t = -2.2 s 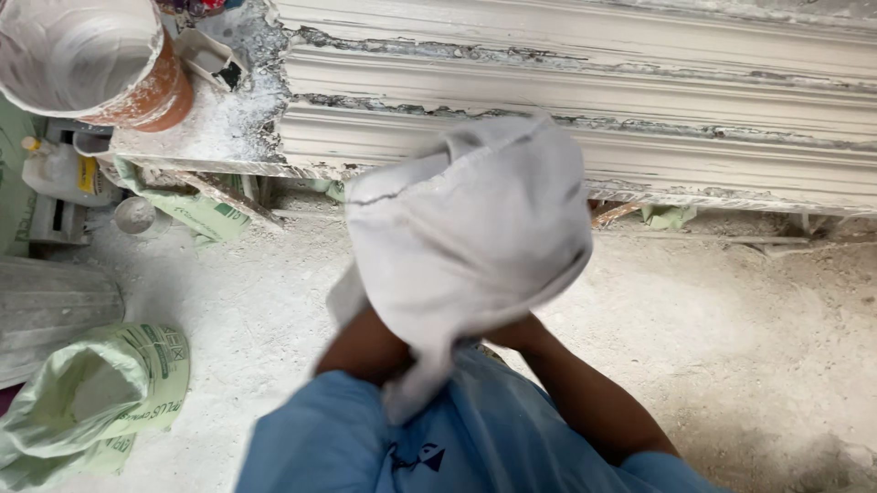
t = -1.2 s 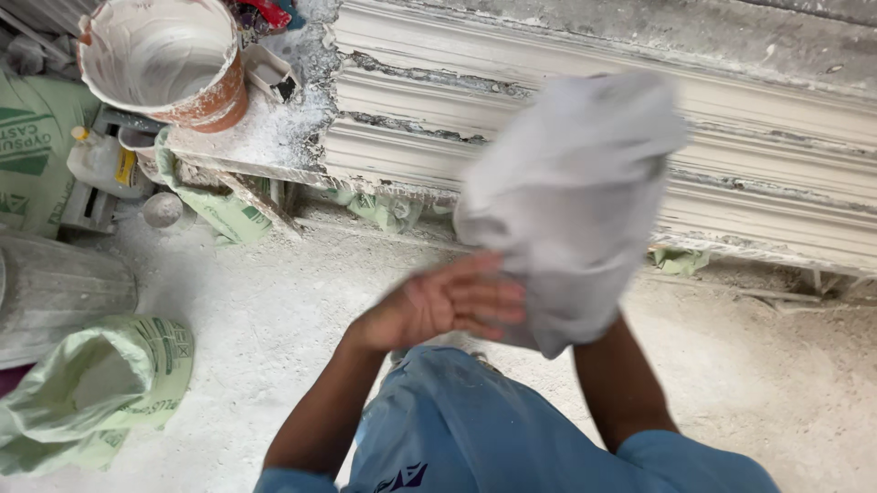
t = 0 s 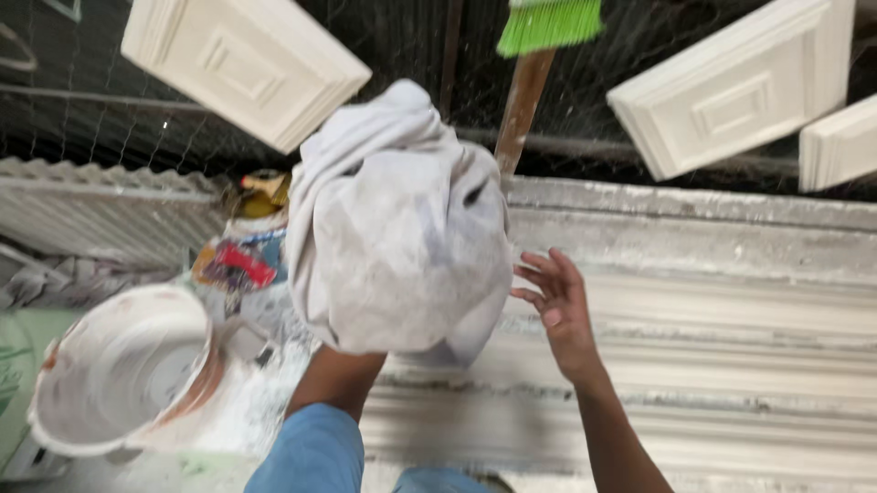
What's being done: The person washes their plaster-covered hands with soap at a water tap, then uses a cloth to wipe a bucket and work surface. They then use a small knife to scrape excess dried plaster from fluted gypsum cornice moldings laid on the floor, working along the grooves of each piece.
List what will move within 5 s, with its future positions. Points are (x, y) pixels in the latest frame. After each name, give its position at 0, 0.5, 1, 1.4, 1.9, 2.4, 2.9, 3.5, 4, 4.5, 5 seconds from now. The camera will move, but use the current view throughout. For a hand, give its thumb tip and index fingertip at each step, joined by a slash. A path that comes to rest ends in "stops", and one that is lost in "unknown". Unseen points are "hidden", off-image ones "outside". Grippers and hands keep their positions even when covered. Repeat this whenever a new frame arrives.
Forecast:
light grey cloth: (400, 233) (439, 153) (472, 86) (472, 86) hidden hidden hidden hidden hidden hidden hidden
orange plaster-coated bucket: (126, 370) (126, 370) (126, 370) (126, 370) (198, 393) (225, 389) (230, 373) (181, 314) (203, 295) (226, 306) (216, 310)
small plaster-coated plastic scoop: (247, 342) (247, 342) (247, 342) (247, 342) (247, 342) (308, 352) (247, 361) (205, 346) (234, 314) stops
right hand: (553, 312)/(554, 247) (522, 257)/(523, 230) (479, 310)/(472, 301) (377, 363)/(370, 361) (287, 386)/(280, 378) (306, 361)/(307, 356) (201, 370)/(204, 359) (118, 316)/(112, 306) (281, 349)/(283, 344) (297, 373)/(300, 369) (347, 410)/(349, 406)

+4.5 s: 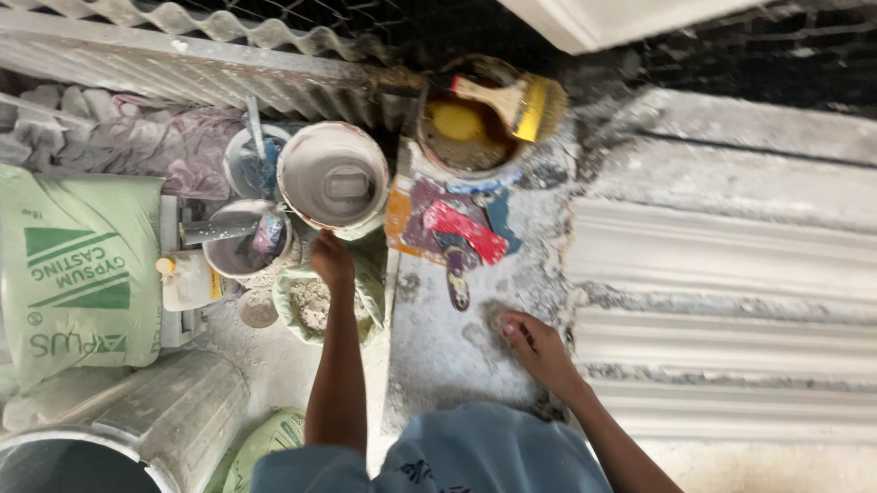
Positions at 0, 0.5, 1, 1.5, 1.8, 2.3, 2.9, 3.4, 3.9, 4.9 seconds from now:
small purple-handled putty knife: (456, 277) (459, 269) (398, 295) (371, 370) (406, 402) (469, 447) (549, 433) (551, 421) (557, 388) (547, 412)
left hand: (320, 209)/(325, 216) (462, 272)/(435, 241) (392, 308)/(357, 283) (389, 376)/(364, 364) (399, 392)/(344, 388) (462, 437)/(456, 421) (529, 437)/(525, 418) (540, 423)/(531, 411) (546, 382)/(535, 372) (558, 378)/(550, 366)
right hand: (511, 330)/(505, 317) (575, 374)/(565, 361) (599, 387)/(594, 373) (535, 404)/(537, 394) (537, 412)/(527, 398) (521, 404)/(513, 386) (553, 367)/(550, 374) (573, 373)/(572, 363) (561, 383)/(571, 382) (571, 389)/(569, 385)

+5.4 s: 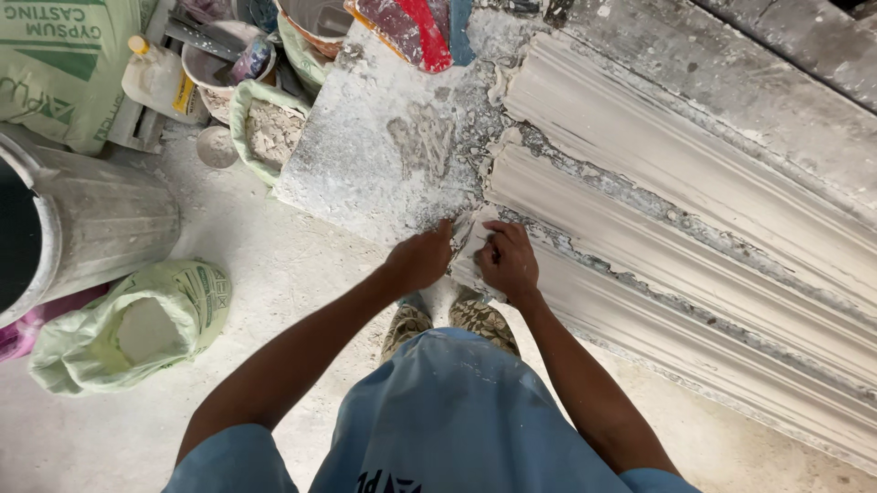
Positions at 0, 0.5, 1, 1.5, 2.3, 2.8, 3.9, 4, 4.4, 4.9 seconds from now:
small purple-handled putty knife: (458, 227) (445, 232) (431, 237) (441, 245) (442, 226) (420, 214) (432, 189) (467, 210) (433, 190) (454, 196)
left hand: (445, 248)/(444, 230) (484, 250)/(475, 241) (423, 272)/(420, 235) (427, 276)/(439, 255) (428, 255)/(438, 234) (405, 241)/(408, 212) (432, 212)/(423, 199) (461, 227)/(457, 215) (427, 220)/(419, 215) (446, 232)/(435, 210)
right hand: (489, 245)/(492, 249) (483, 252)/(487, 247) (489, 245)/(494, 249) (492, 245)/(498, 251) (490, 244)/(495, 249) (491, 242)/(495, 246) (521, 206)/(527, 185) (535, 194)/(542, 173) (481, 181)/(479, 166) (460, 170)/(461, 178)

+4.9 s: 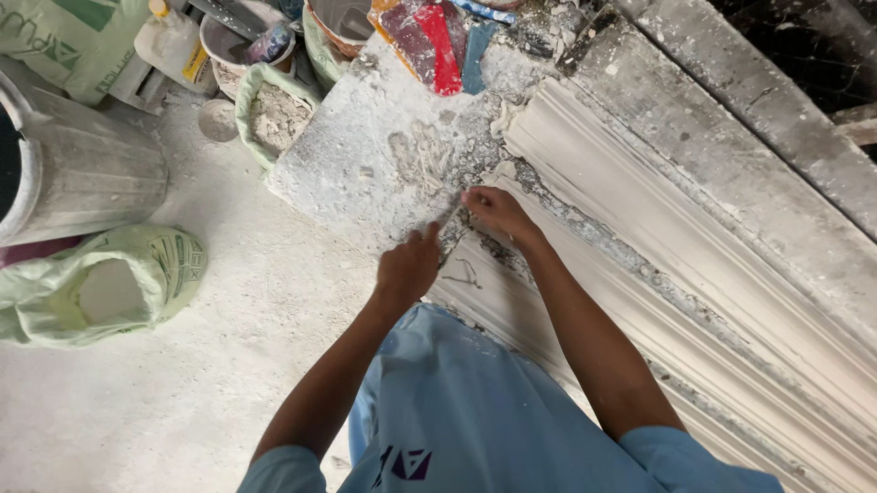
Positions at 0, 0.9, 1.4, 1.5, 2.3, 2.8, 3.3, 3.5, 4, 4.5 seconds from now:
small purple-handled putty knife: (447, 216) (467, 231) (475, 231) (478, 229) (482, 221) (480, 215) (478, 215) (483, 212) (447, 211) (493, 210)
left hand: (432, 249)/(426, 227) (448, 249)/(446, 241) (463, 257)/(461, 247) (472, 247)/(467, 242) (465, 241)/(463, 238) (459, 230)/(457, 221) (462, 235)/(460, 229) (465, 235)/(464, 228) (470, 206)/(466, 204) (470, 230)/(468, 219)
right hand: (457, 193)/(457, 200) (504, 212)/(514, 211) (502, 216)/(505, 203) (503, 214)/(503, 203) (500, 205)/(503, 203) (504, 206)/(507, 204) (511, 222)/(511, 228) (511, 224)/(509, 230) (514, 229)/(508, 217) (514, 227)/(508, 221)

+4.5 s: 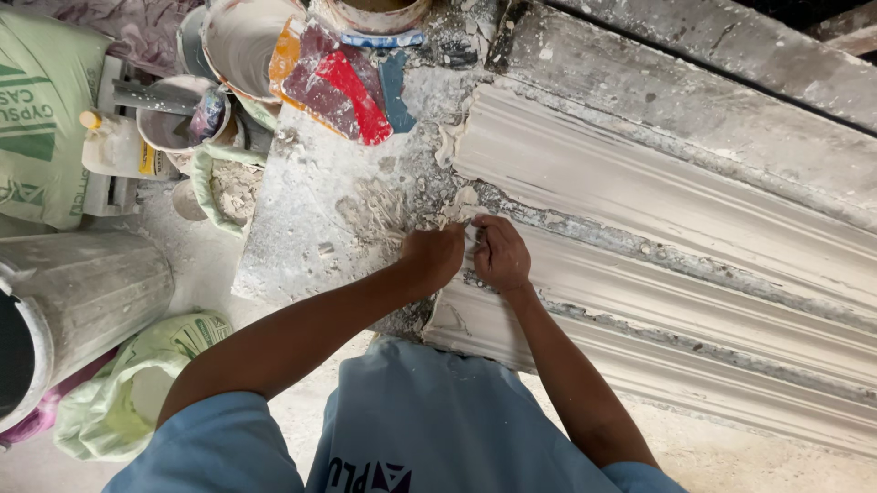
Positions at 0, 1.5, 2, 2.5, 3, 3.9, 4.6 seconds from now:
small purple-handled putty knife: (465, 225) hidden (512, 244) (558, 253) (525, 242) (522, 235) (522, 267)
left hand: (448, 253)/(443, 241) (458, 224)/(451, 220) (512, 249)/(505, 243) (527, 264)/(531, 239) (495, 254)/(493, 232) (482, 243)/(482, 226) (532, 289)/(532, 281)
right hand: (488, 242)/(481, 237) (479, 231)/(475, 223) (520, 285)/(520, 236) (570, 275)/(559, 242) (542, 262)/(527, 238) (533, 251)/(515, 225) (543, 314)/(538, 271)

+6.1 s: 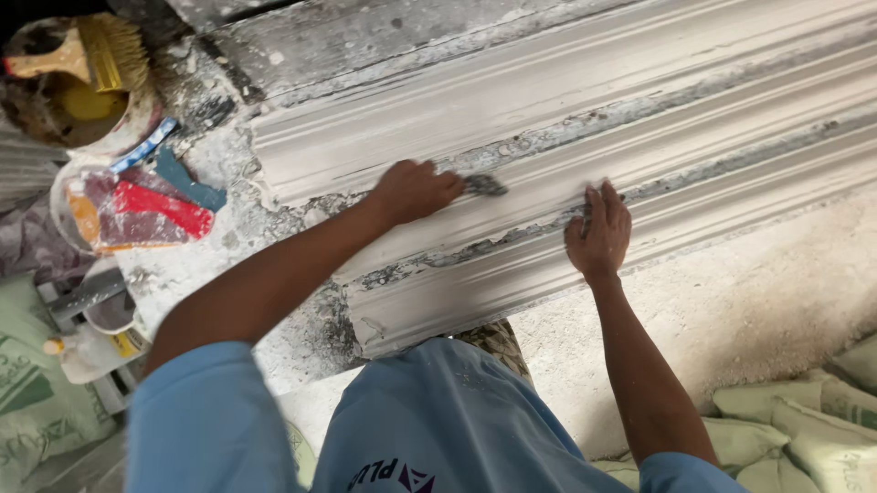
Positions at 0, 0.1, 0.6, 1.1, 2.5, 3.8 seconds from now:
small purple-handled putty knife: (477, 185) (503, 177) (553, 160) (550, 151) (607, 143) (767, 87)
left hand: (448, 190)/(453, 185) (467, 180)/(471, 176) (523, 162)/(529, 154) (506, 155)/(524, 143) (572, 149)/(577, 136) (740, 84)/(753, 73)
right hand: (580, 218)/(592, 187) (581, 218)/(592, 187) (570, 220)/(581, 192) (697, 169)/(717, 145) (708, 179)/(729, 146) (800, 156)/(816, 132)

